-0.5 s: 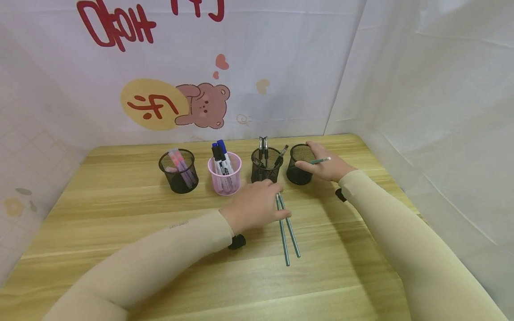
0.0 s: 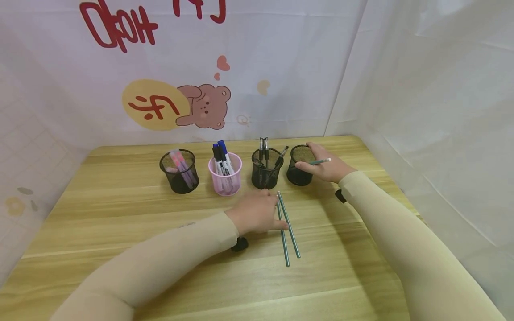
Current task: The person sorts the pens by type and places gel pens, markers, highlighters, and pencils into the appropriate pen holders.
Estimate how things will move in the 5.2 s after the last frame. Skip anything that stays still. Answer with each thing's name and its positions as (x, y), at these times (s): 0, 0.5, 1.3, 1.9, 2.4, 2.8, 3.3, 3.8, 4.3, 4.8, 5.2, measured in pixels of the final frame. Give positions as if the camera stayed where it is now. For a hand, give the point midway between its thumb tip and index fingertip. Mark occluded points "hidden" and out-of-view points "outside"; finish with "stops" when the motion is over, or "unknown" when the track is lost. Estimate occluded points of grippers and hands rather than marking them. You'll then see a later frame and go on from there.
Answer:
green pencil with white eraser: (283, 231) (283, 231) (275, 229) (264, 224) (262, 221) (264, 217) (267, 209) (272, 202) (276, 193) (277, 188) (280, 184)
left hand: (283, 217) (285, 220) (279, 224) (270, 221) (266, 218) (267, 215) (273, 205) (278, 197) (281, 188) (282, 184) (285, 180)

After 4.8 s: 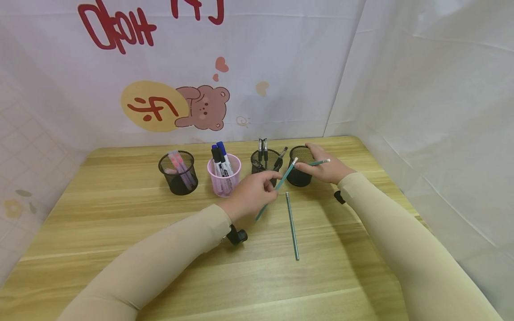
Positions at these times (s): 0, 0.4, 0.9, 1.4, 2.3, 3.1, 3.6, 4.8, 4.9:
green pencil with white eraser: (276, 189) (279, 185) (283, 174) (291, 161) (301, 139) (304, 139) (305, 146) (311, 165) (311, 165)
left hand: (281, 185) (284, 180) (288, 169) (295, 157) (305, 135) (308, 132) (309, 139) (307, 156) (307, 161)

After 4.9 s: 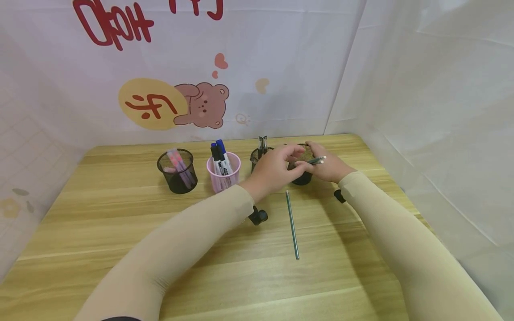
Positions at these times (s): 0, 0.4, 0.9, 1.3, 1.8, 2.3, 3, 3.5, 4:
green pencil with white eraser: (292, 225) (292, 225) (292, 225) (292, 225) (291, 224) (286, 224) (283, 223) (282, 220) (283, 218)
left hand: (308, 159) (306, 179) (297, 205) (296, 214) (296, 215) (294, 218) (292, 220) (289, 220) (288, 218)

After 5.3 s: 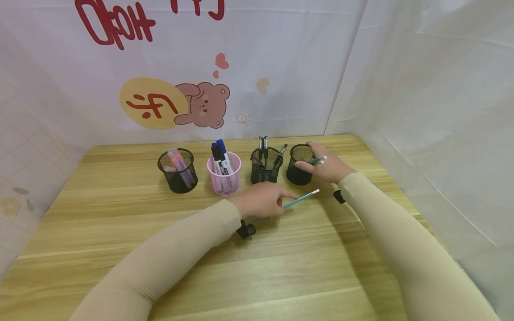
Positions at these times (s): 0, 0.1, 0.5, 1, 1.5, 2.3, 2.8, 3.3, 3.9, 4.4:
green pencil with white eraser: (287, 206) (288, 204) (290, 194) (292, 179) (299, 163) (305, 145) (305, 140) (306, 143) (310, 161) (310, 161)
left hand: (293, 205) (293, 203) (292, 195) (295, 180) (300, 165) (307, 144) (308, 137) (311, 137) (309, 145) (308, 147)

